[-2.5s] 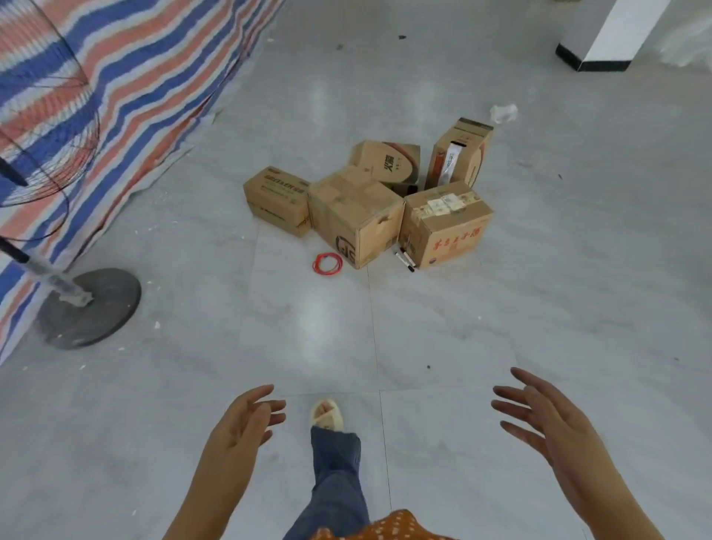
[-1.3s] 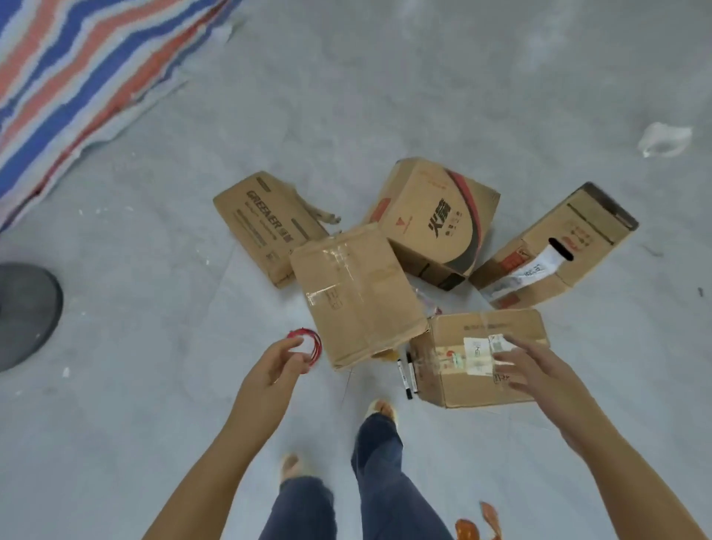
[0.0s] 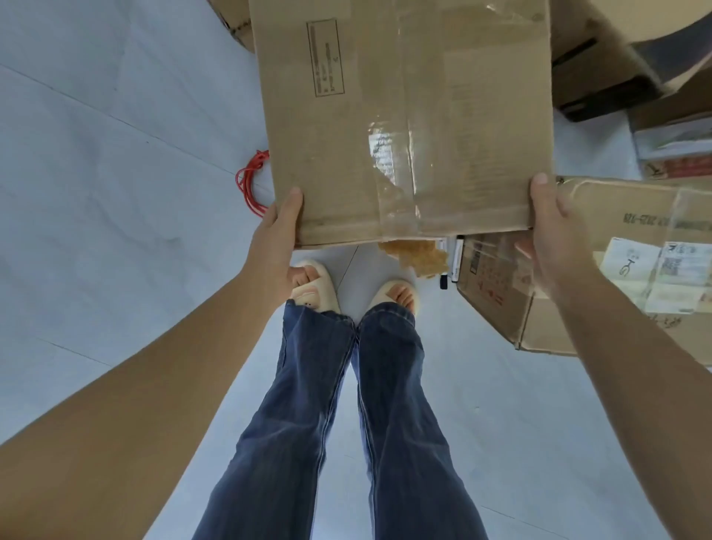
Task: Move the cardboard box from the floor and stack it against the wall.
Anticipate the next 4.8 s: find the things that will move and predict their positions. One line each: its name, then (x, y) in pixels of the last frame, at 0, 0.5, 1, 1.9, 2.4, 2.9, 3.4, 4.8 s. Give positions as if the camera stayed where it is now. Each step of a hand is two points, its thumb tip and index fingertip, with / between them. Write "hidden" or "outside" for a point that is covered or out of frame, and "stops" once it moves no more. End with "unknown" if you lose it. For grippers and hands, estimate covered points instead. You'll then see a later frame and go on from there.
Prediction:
plain taped cardboard box: (403, 117) (467, 96) hidden hidden outside outside outside outside
right hand: (532, 170)/(510, 187) outside unknown

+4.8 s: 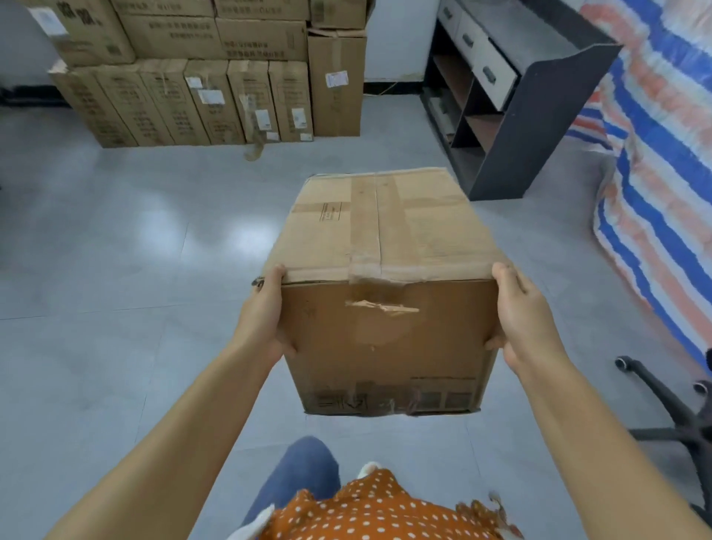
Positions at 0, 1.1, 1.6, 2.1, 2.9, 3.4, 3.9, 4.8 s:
plain taped cardboard box: (384, 289) (380, 64) outside outside outside outside outside hidden
left hand: (281, 268)/(280, 279) (323, 15)/(319, 31) outside outside outside outside outside outside
right hand: (500, 262)/(490, 257) outside/(427, 3) outside outside outside outside outside (309, 31)/(317, 32)

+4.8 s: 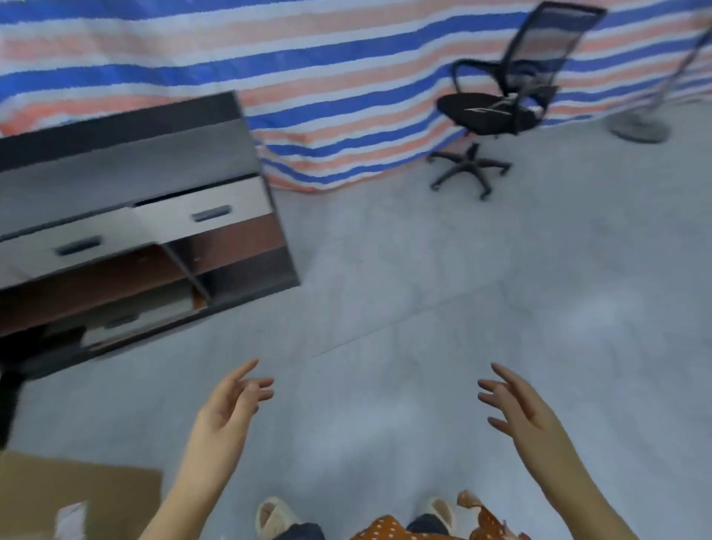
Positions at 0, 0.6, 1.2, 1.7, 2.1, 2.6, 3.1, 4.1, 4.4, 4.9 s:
left hand: (254, 385)/(266, 364) (644, 335)/(668, 327) outside outside outside outside outside outside outside outside
right hand: (496, 383)/(489, 362) outside outside outside outside outside outside outside outside outside

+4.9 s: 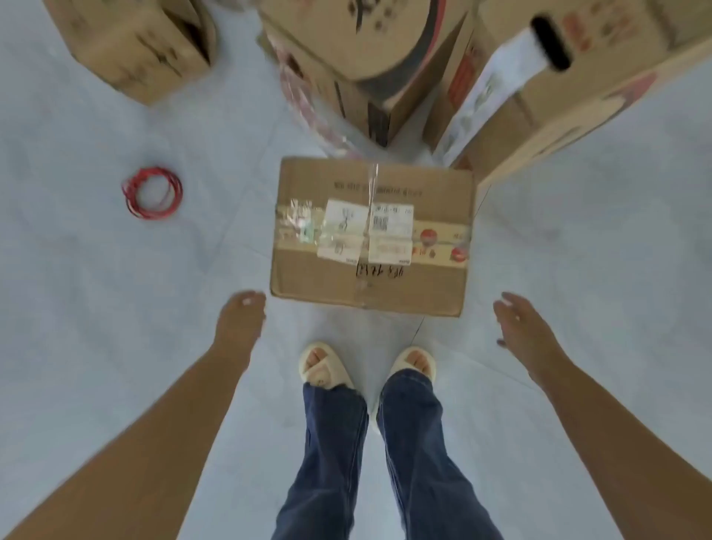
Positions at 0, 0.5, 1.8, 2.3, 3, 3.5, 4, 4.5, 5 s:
cardboard box with red lettering and white labels: (373, 236) (388, 223) hidden hidden hidden hidden hidden hidden hidden
left hand: (262, 303)/(269, 301) (285, 251)/(285, 255) unknown
right hand: (496, 300)/(500, 293) (475, 267)/(470, 262) unknown

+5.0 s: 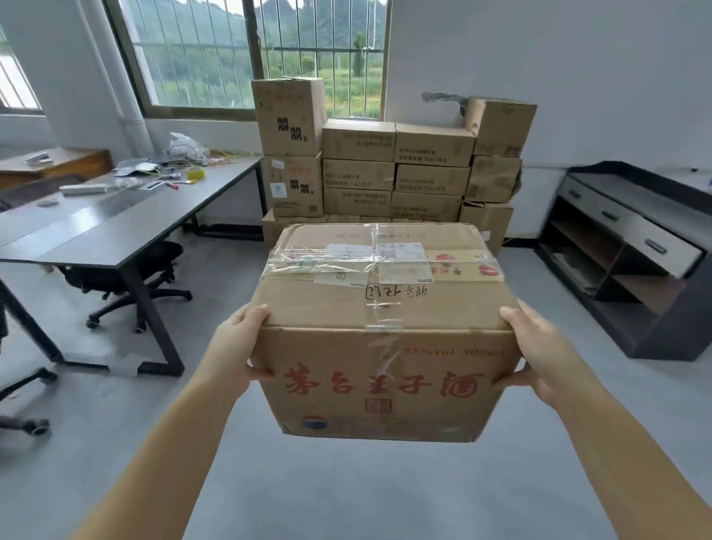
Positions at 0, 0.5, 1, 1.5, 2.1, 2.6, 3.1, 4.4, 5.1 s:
cardboard box with red lettering and white labels: (384, 330) (319, 190) (335, 131) (349, 92) (352, 57) (359, 65) (360, 98) (345, 88) (345, 88)
left hand: (264, 307)/(270, 302) (249, 174)/(252, 172) (281, 122)/(281, 121) (307, 97)/(303, 97) (318, 74)/(316, 70) (331, 80)/(327, 76) (332, 113)/(328, 107) (330, 101)/(329, 97) (341, 155)/(345, 154)
right hand: (507, 307)/(495, 292) (399, 188)/(398, 177) (393, 127)/(396, 120) (394, 94)/(393, 85) (389, 74)/(393, 63) (389, 82)/(389, 72) (382, 116)/(383, 109) (368, 103)/(372, 101) (359, 153)/(371, 169)

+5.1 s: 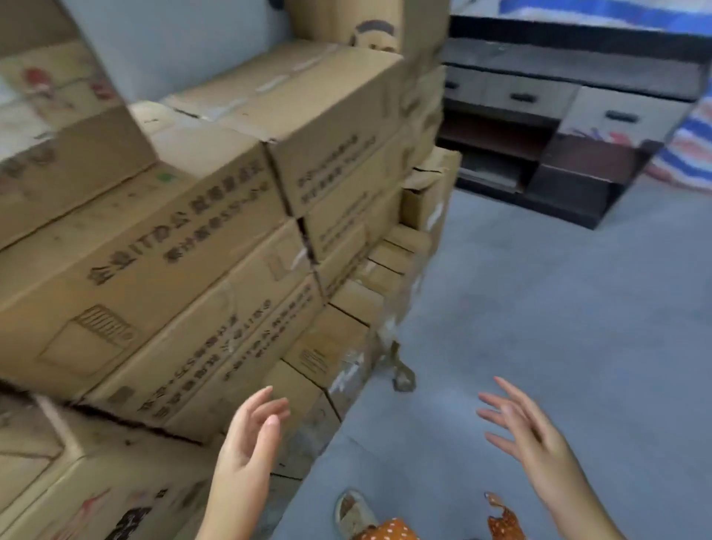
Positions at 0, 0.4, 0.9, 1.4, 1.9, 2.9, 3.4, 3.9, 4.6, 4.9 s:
left hand: (271, 415)/(280, 388) (514, 463)/(528, 441) outside outside unknown
right hand: (515, 423)/(491, 377) outside unknown

